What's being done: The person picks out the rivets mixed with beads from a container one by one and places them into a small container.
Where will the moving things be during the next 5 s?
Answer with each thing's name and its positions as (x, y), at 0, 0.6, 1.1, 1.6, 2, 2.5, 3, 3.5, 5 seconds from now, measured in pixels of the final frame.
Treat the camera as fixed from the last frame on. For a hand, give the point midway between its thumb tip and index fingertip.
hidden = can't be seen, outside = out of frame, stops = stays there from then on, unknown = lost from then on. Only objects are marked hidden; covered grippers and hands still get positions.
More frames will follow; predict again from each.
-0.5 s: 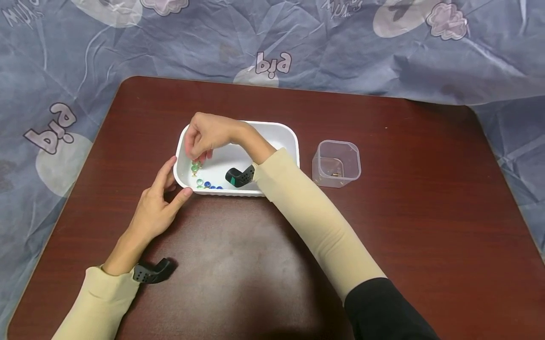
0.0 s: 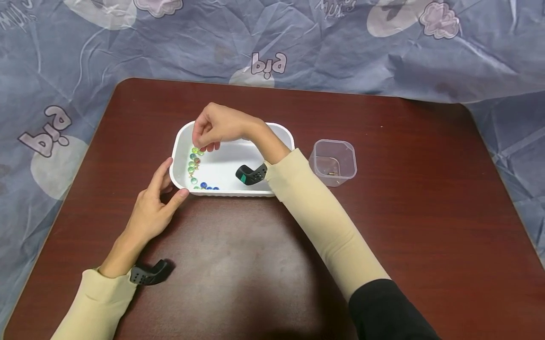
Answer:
small gold rivet: (195, 145) (216, 141) (244, 141) (284, 133) (313, 127) (334, 124) hidden hidden hidden
right hand: (205, 146) (225, 142) (253, 144) (292, 134) (322, 126) (343, 122) (353, 125) (349, 123) (285, 107)

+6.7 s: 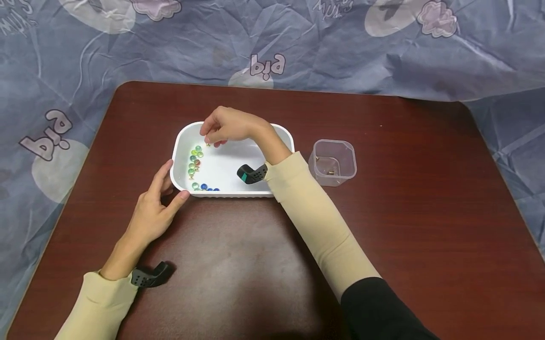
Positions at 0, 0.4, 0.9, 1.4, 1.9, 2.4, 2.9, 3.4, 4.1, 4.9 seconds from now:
small gold rivet: (209, 144) (209, 144) (205, 146) hidden hidden hidden (201, 151) (200, 147) (238, 139) (307, 130)
right hand: (210, 139) (211, 146) (214, 148) (216, 152) (216, 155) (218, 154) (211, 150) (210, 147) (246, 140) (313, 132)

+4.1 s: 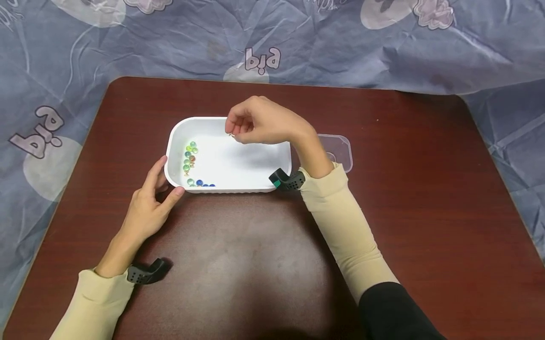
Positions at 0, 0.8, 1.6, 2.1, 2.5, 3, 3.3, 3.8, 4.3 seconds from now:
small gold rivet: (232, 135) (301, 125) (338, 118) (343, 118) hidden hidden hidden hidden hidden
right hand: (241, 135) (308, 127) (343, 115) (349, 115) (348, 116) (348, 116) (346, 116) (330, 115) (302, 116)

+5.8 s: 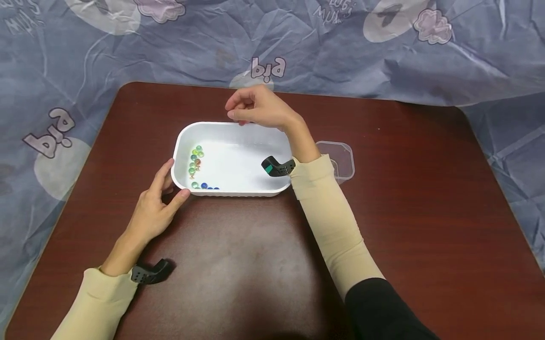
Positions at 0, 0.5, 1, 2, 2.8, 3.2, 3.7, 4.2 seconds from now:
small gold rivet: (198, 169) (198, 169) (198, 169) hidden hidden hidden (192, 166) (196, 149)
right hand: (234, 113) (200, 121) (199, 145) (204, 168) (207, 171) (207, 169) (201, 165) (204, 150)

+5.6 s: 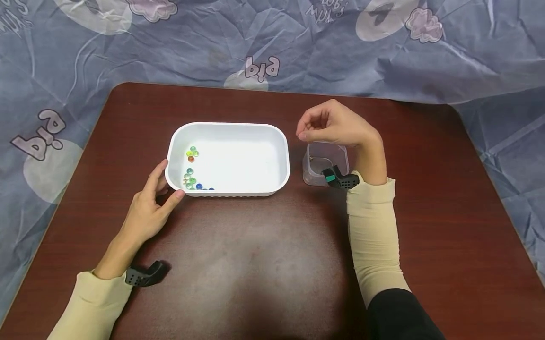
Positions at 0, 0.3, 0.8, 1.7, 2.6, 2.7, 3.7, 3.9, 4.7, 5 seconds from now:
small gold rivet: (298, 136) (317, 127) (328, 127) hidden hidden hidden hidden hidden hidden hidden
right hand: (307, 137) (322, 132) (337, 128) (343, 130) (331, 126) (328, 126) (256, 121) (233, 123) (184, 139) (182, 154)

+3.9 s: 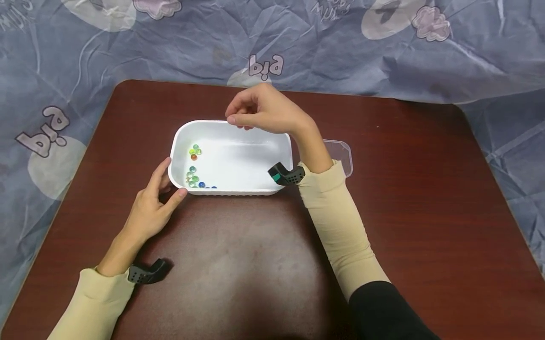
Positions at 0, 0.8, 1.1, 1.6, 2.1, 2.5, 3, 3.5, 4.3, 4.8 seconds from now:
right hand: (237, 122) (188, 137) (186, 153) (194, 170) (192, 176) (194, 177) (196, 180) (199, 186) (203, 182) (203, 178)

